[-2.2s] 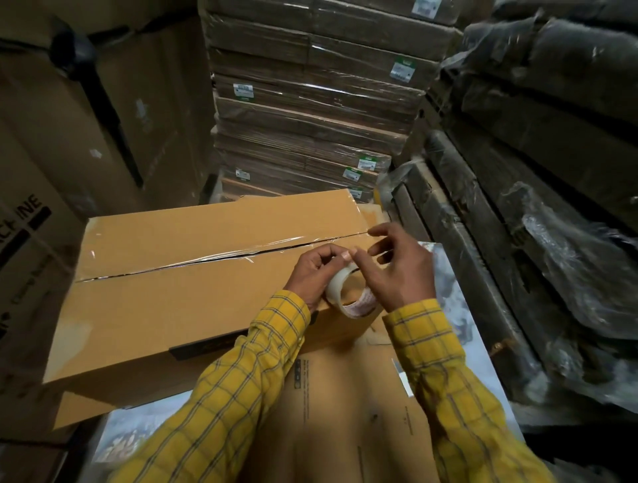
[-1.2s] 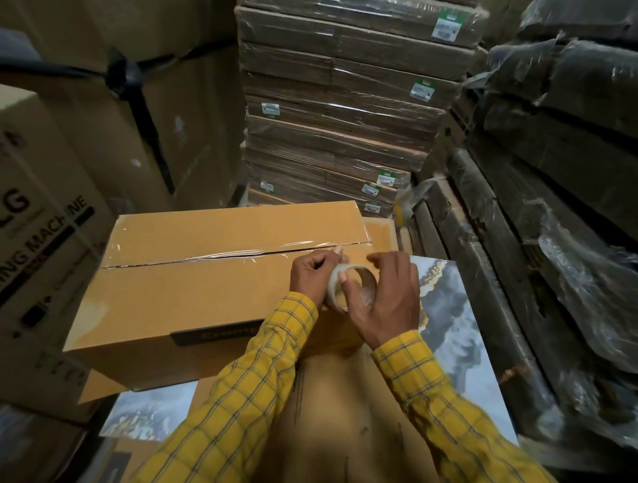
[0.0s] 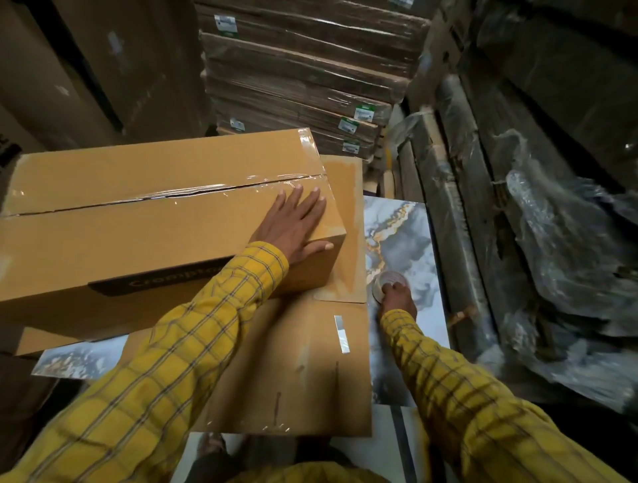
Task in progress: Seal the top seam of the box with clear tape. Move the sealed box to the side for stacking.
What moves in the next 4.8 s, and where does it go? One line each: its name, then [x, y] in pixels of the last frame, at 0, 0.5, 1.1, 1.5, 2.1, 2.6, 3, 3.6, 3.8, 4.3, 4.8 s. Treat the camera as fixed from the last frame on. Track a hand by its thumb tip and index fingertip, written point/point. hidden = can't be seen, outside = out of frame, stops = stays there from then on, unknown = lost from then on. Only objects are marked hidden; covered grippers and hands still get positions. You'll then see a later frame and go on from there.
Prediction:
taped brown cardboard box: [169, 219] [177, 223] [210, 229] [231, 234] [265, 243] [284, 155] outside [296, 131] [291, 130] [276, 133] [277, 64]
left hand: [331, 242]/[322, 197] [320, 244]/[323, 201] [238, 173]/[249, 149] [225, 162]/[224, 134] [224, 171]/[190, 127] [213, 42]/[146, 7] outside [219, 115]/[150, 42] [198, 60]/outside outside outside
right hand: [378, 310]/[385, 286] [371, 276]/[376, 269] [246, 221]/[294, 211] [288, 201]/[321, 181] [292, 174]/[338, 168] [287, 58]/[343, 73] outside [277, 116]/[346, 108] [273, 75]/[350, 67] outside/[346, 21] outside

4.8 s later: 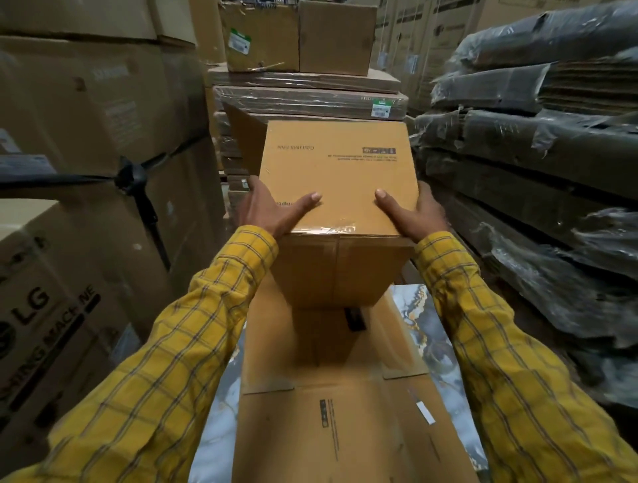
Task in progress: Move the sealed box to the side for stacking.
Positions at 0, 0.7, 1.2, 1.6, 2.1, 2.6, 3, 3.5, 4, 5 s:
taped brown cardboard box: [337, 209] [354, 303] [336, 347] [337, 349] [318, 335] [319, 325] [324, 328] [334, 323] stops
left hand: [317, 194]/[260, 181] [339, 279]/[277, 278] [316, 390]/[259, 409] [315, 398]/[269, 431] [287, 303]/[285, 287] [281, 307]/[277, 284] [282, 309]/[278, 284] [282, 300]/[278, 285] [301, 309]/[283, 290] [300, 302]/[282, 263]
right hand: [379, 194]/[405, 185] [399, 277]/[408, 278] [397, 391]/[413, 391] [395, 390]/[410, 383] [326, 312]/[357, 284] [331, 312]/[351, 287] [350, 290]/[359, 265] [419, 275]/[400, 247] [364, 318]/[395, 299] [340, 232]/[365, 227]

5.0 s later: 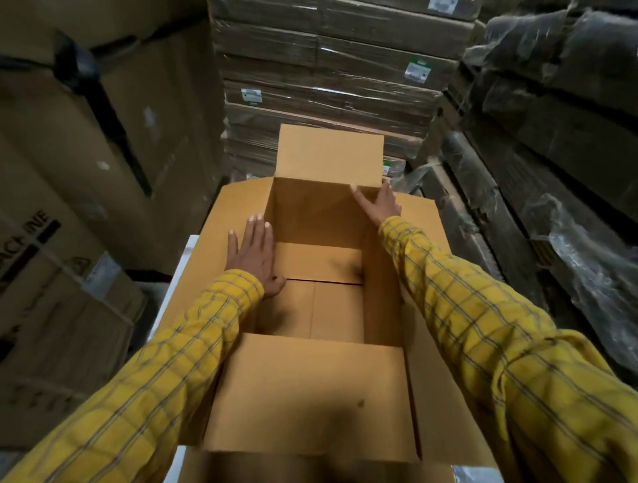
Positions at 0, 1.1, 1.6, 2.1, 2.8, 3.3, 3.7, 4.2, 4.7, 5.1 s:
taped brown cardboard box: [317, 309] [312, 309] [317, 305] [329, 311] [326, 313] [322, 311] [320, 317] [265, 326] [85, 477] outside
left hand: [284, 278]/[266, 222] [294, 269]/[264, 217] [219, 232]/[189, 210] [309, 244]/[308, 232] [320, 293]/[311, 246] [309, 292]/[309, 248] [310, 296]/[278, 250] [233, 311]/[186, 277] outside outside
right hand: [351, 189]/[387, 184] [343, 235]/[359, 208] [340, 263]/[360, 231] [341, 260]/[364, 231] [402, 227]/[443, 199] [330, 297]/[340, 264] [330, 296]/[379, 261] [263, 290]/[294, 237] outside/[70, 350] outside

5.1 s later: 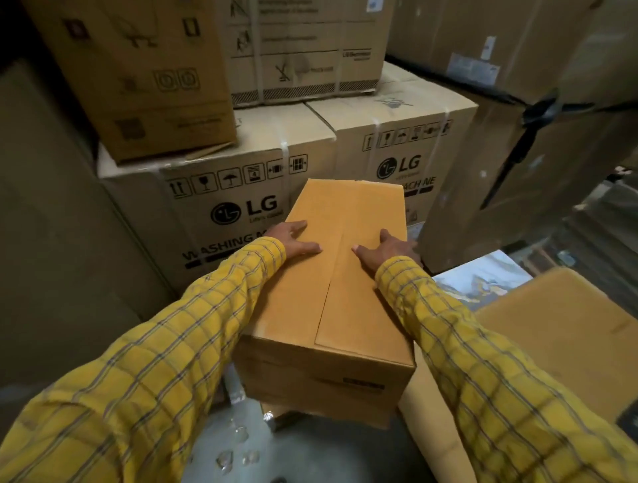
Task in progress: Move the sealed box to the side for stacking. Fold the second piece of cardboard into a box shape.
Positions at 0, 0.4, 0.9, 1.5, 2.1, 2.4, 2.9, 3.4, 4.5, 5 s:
taped brown cardboard box: [334, 289] [297, 290] [283, 309] [303, 330] [313, 326] [311, 325] [350, 283] stops
brown folding carton with worn flaps: [543, 354] [543, 354] [543, 354] [543, 354] [543, 354] [543, 354] [543, 354] [543, 354] [592, 422] [614, 428]
left hand: [322, 247]/[305, 222] [280, 273]/[273, 241] [263, 293]/[260, 262] [288, 320]/[286, 294] [297, 316]/[299, 293] [298, 315]/[298, 301] [351, 306]/[351, 283] [479, 393]/[485, 361] outside/[585, 463] outside
right hand: [352, 244]/[384, 234] [314, 279]/[351, 252] [290, 315]/[329, 286] [307, 342]/[337, 319] [312, 340]/[340, 322] [309, 342]/[336, 322] [355, 320]/[393, 295] [504, 434]/[562, 441] outside outside

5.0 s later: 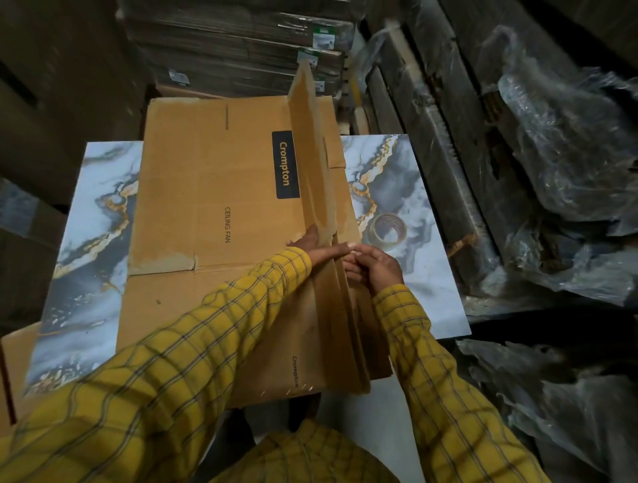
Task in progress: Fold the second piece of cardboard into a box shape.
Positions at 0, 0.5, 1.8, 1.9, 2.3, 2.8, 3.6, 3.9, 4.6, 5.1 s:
brown folding carton with worn flaps: [249, 244] [254, 247] [278, 185] [278, 184] [281, 190] [268, 194] [263, 191] [264, 193] [261, 190] [264, 212]
left hand: [354, 242]/[320, 229] [288, 252]/[303, 214] [175, 157]/[193, 138] [195, 144]/[196, 136] [255, 153]/[207, 98] [218, 196]/[169, 143] [226, 210]/[166, 146] [201, 157]/[215, 120] [129, 217]/[118, 143] [141, 238]/[123, 167]
right hand: [356, 261]/[351, 252] [328, 252]/[328, 239] [336, 129]/[354, 120] [329, 135]/[369, 119] [257, 180]/[310, 120] [293, 183]/[303, 122] [296, 162]/[304, 114] [297, 167]/[306, 115] [304, 169]/[313, 122] [313, 193]/[323, 145]

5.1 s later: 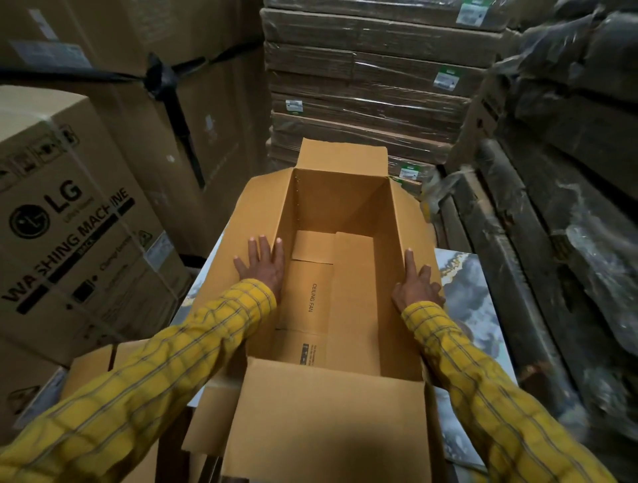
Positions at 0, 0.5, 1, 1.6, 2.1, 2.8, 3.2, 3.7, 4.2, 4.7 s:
brown folding carton with worn flaps: [334, 294] [332, 295] [326, 298] [325, 317] [326, 312] [331, 302] [333, 296] [335, 309] [328, 311] [334, 316]
left hand: [269, 289]/[275, 240] [273, 288]/[277, 242] [279, 227]/[273, 237] [289, 298]/[270, 260] [291, 282]/[276, 243] [305, 266]/[287, 219] [305, 263]/[281, 215] [305, 256]/[285, 216] [258, 253]/[212, 231] [282, 230]/[284, 215]
right hand: [399, 284]/[412, 251] [421, 324]/[414, 289] [407, 368]/[418, 322] [398, 336]/[423, 314] [380, 311]/[420, 287] [363, 207]/[398, 185] [405, 159]/[389, 180] [362, 245]/[378, 222] [357, 272]/[375, 242] [354, 272]/[376, 242]

